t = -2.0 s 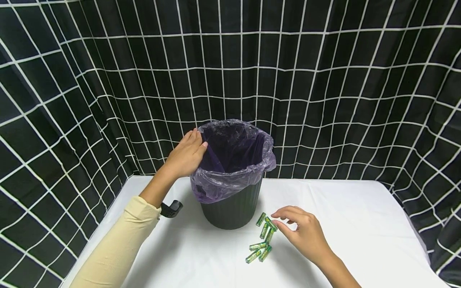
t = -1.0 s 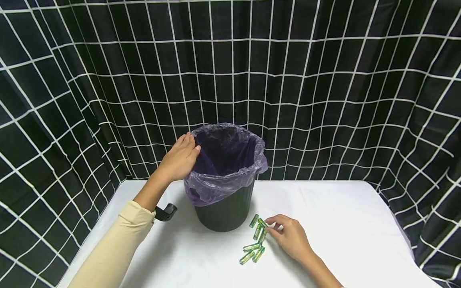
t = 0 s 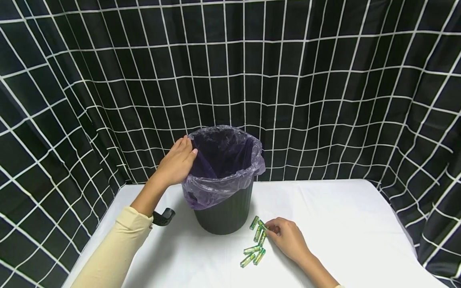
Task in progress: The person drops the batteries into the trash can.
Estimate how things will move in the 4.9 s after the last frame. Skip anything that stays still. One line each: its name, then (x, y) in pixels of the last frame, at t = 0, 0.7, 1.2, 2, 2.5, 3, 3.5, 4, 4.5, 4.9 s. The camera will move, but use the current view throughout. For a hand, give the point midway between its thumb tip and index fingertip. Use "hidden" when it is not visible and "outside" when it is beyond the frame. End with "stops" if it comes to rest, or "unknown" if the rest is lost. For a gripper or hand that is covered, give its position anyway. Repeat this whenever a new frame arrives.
green AA battery: (264, 226) (266, 227) (269, 228) (277, 209) (277, 201) (272, 183) (254, 168) (240, 161) (232, 162) hidden
right hand: (272, 221) (276, 222) (279, 221) (286, 202) (287, 193) (283, 176) (267, 161) (252, 155) (243, 156) (239, 157)

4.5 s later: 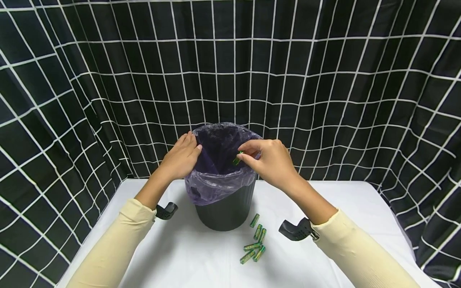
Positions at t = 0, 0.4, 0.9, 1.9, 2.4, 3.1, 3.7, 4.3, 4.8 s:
right hand: (248, 153) (244, 155) (261, 161) (270, 201) (269, 222) (268, 239) (267, 242) (267, 248) (267, 247)

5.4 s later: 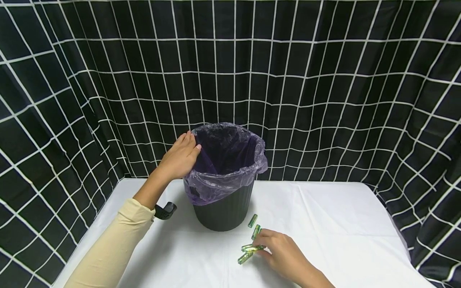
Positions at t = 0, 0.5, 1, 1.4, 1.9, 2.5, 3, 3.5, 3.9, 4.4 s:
green AA battery: (255, 248) (253, 231) (249, 219) (245, 208) (241, 189) (235, 165) (228, 155) (225, 151) hidden hidden
right hand: (262, 241) (260, 225) (258, 213) (255, 203) (252, 185) (246, 165) (240, 155) (236, 153) (233, 153) (239, 155)

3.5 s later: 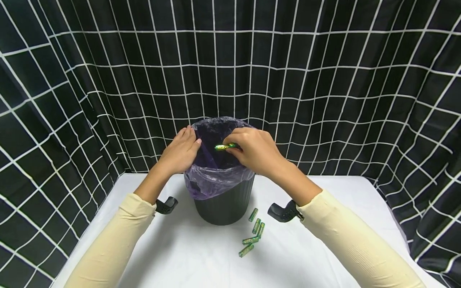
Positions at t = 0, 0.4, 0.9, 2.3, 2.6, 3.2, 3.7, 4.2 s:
right hand: (236, 148) (233, 148) (239, 150) (265, 184) (270, 190) (272, 202) (272, 210) (272, 217)

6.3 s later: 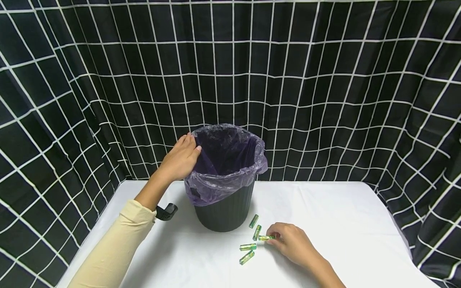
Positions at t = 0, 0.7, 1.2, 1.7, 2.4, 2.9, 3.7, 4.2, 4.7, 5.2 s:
green AA battery: (267, 238) (265, 220) (261, 204) (246, 191) (232, 170) (226, 160) hidden hidden hidden hidden
right hand: (273, 230) (272, 215) (269, 201) (258, 187) (244, 169) (238, 159) (237, 154) (240, 156) (246, 162) (254, 174)

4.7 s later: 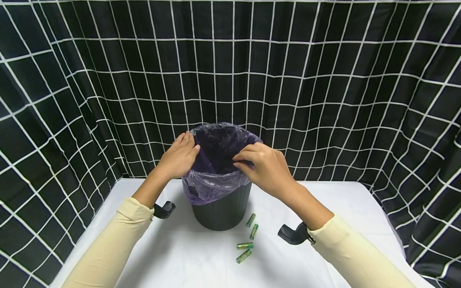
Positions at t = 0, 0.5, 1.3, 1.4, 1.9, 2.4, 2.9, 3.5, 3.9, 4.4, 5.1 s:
green AA battery: (254, 231) (254, 231) (254, 231) (254, 231) (254, 231) (254, 231) (254, 232) (254, 233) (258, 238) (259, 240) (262, 225)
right hand: (245, 161) (253, 173) (256, 199) (257, 202) (260, 213) (263, 219) (263, 222) (262, 226) (264, 229) (266, 231) (268, 219)

